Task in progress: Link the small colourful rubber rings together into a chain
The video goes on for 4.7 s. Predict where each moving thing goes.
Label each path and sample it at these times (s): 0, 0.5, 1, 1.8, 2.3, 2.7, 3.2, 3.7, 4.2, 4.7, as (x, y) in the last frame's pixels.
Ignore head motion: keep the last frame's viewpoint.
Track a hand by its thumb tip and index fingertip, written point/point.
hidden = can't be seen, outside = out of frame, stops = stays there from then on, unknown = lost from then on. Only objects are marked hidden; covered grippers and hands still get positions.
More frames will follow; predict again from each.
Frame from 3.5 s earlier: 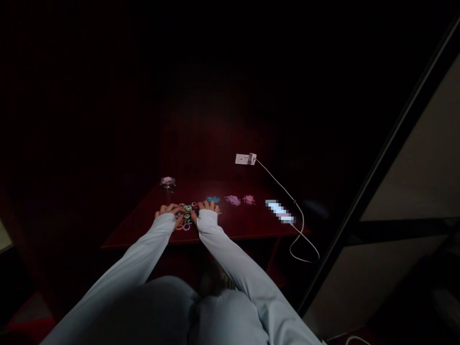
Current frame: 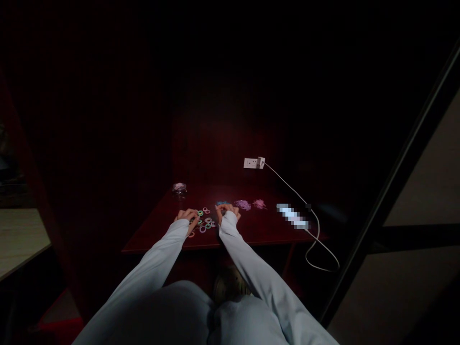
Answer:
right hand: (217, 205)/(216, 210) (228, 208)/(225, 212) (205, 221)/(205, 219) (201, 221)/(204, 222) (201, 221)/(202, 220) (201, 220)/(203, 220) (200, 219)/(202, 219) (200, 220)/(202, 220) (200, 220)/(201, 220) (196, 226)/(197, 229)

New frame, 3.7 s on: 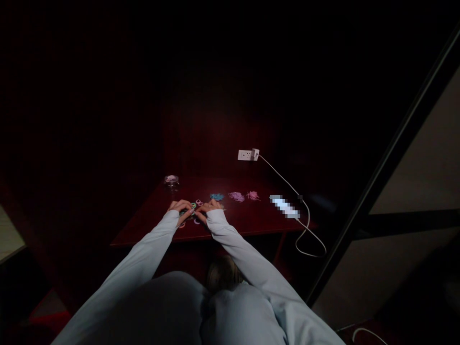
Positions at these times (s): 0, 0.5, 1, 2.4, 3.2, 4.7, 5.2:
left hand: (193, 209)/(193, 212) (191, 210)/(191, 214) (186, 212)/(188, 217) (188, 212)/(189, 219) (191, 214)/(188, 221) (191, 214)/(190, 218) (189, 208)/(189, 212)
right hand: (193, 212)/(196, 212) (194, 212)/(194, 212) (190, 218)/(191, 221) (192, 218)/(192, 223) (195, 217)/(195, 222) (195, 218)/(196, 220) (226, 201)/(224, 206)

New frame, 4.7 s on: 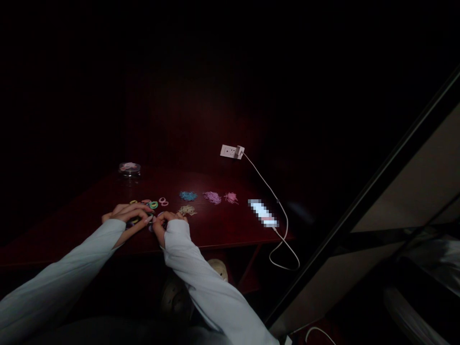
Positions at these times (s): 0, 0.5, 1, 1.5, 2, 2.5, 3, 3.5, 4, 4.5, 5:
bunch of small colourful rubber rings: (150, 219) (155, 215) (155, 215) (155, 215) (147, 215) (147, 215) (148, 212) (155, 211) stops
left hand: (148, 216)/(146, 221) (145, 209)/(146, 213) (145, 207)/(147, 211) (143, 199)/(146, 204) (139, 197)/(145, 205) (142, 196)/(148, 209) (145, 197)/(150, 210) (156, 206)/(158, 211) (153, 205)/(154, 214) (152, 203)/(150, 215) (155, 205)/(155, 212)
right hand: (153, 222)/(155, 225) (198, 203)/(195, 209) (191, 205)/(192, 206) (173, 214)/(170, 213) (153, 215)/(150, 211) (140, 225)/(143, 223) (142, 217)/(146, 219) (153, 207)/(157, 211) (151, 211)/(155, 216) (194, 198)/(192, 201) (188, 203)/(191, 202)

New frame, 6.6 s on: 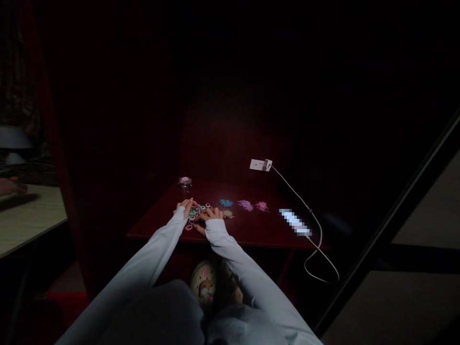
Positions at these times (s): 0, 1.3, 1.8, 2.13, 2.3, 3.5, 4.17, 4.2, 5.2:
right hand: (194, 224)/(195, 220) (199, 219)/(200, 222) (196, 224)/(198, 222) (198, 222)/(199, 221) (198, 222)/(197, 215) (196, 218)/(197, 215) (196, 214)/(197, 212) (196, 214)/(197, 212) (202, 213)/(202, 214)

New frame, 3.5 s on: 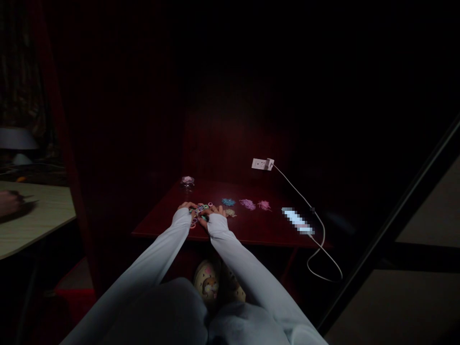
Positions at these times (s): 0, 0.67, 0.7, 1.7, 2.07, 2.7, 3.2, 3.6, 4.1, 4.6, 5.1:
left hand: (193, 211)/(196, 210) (195, 212)/(198, 210) (195, 212)/(198, 210) (201, 211)/(202, 213) (200, 210)/(201, 213) (198, 208)/(200, 213) (199, 210)/(201, 215) (200, 210)/(201, 215) (203, 213)/(203, 216) (204, 213)/(203, 217) (205, 210)/(204, 216)
right hand: (199, 217)/(200, 214) (199, 213)/(200, 211) (199, 213)/(200, 211) (205, 213)/(205, 214) (204, 213)/(204, 216) (216, 208)/(214, 212) (236, 207)/(235, 209) (234, 205)/(233, 205) (205, 217)/(206, 218) (205, 219)/(208, 218) (233, 208)/(231, 211)

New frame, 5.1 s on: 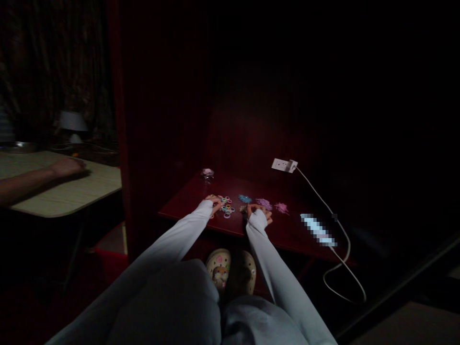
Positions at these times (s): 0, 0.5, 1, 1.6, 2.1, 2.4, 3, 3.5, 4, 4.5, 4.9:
left hand: (222, 203)/(220, 208) (224, 203)/(219, 209) (224, 206)/(221, 210) (219, 200)/(220, 205) (210, 193)/(214, 198) (214, 196)/(216, 200) (210, 202)/(215, 203) (213, 202)/(216, 203) (215, 206)/(217, 207) (216, 207)/(217, 207) (220, 205)/(219, 207)
right hand: (250, 206)/(247, 208) (247, 205)/(247, 208) (224, 210)/(225, 210) (248, 205)/(246, 207) (249, 209)/(248, 212) (228, 207)/(229, 206) (218, 208)/(220, 207) (223, 206)/(224, 207) (219, 210)/(220, 208) (221, 208)/(222, 208) (222, 206)/(223, 207)

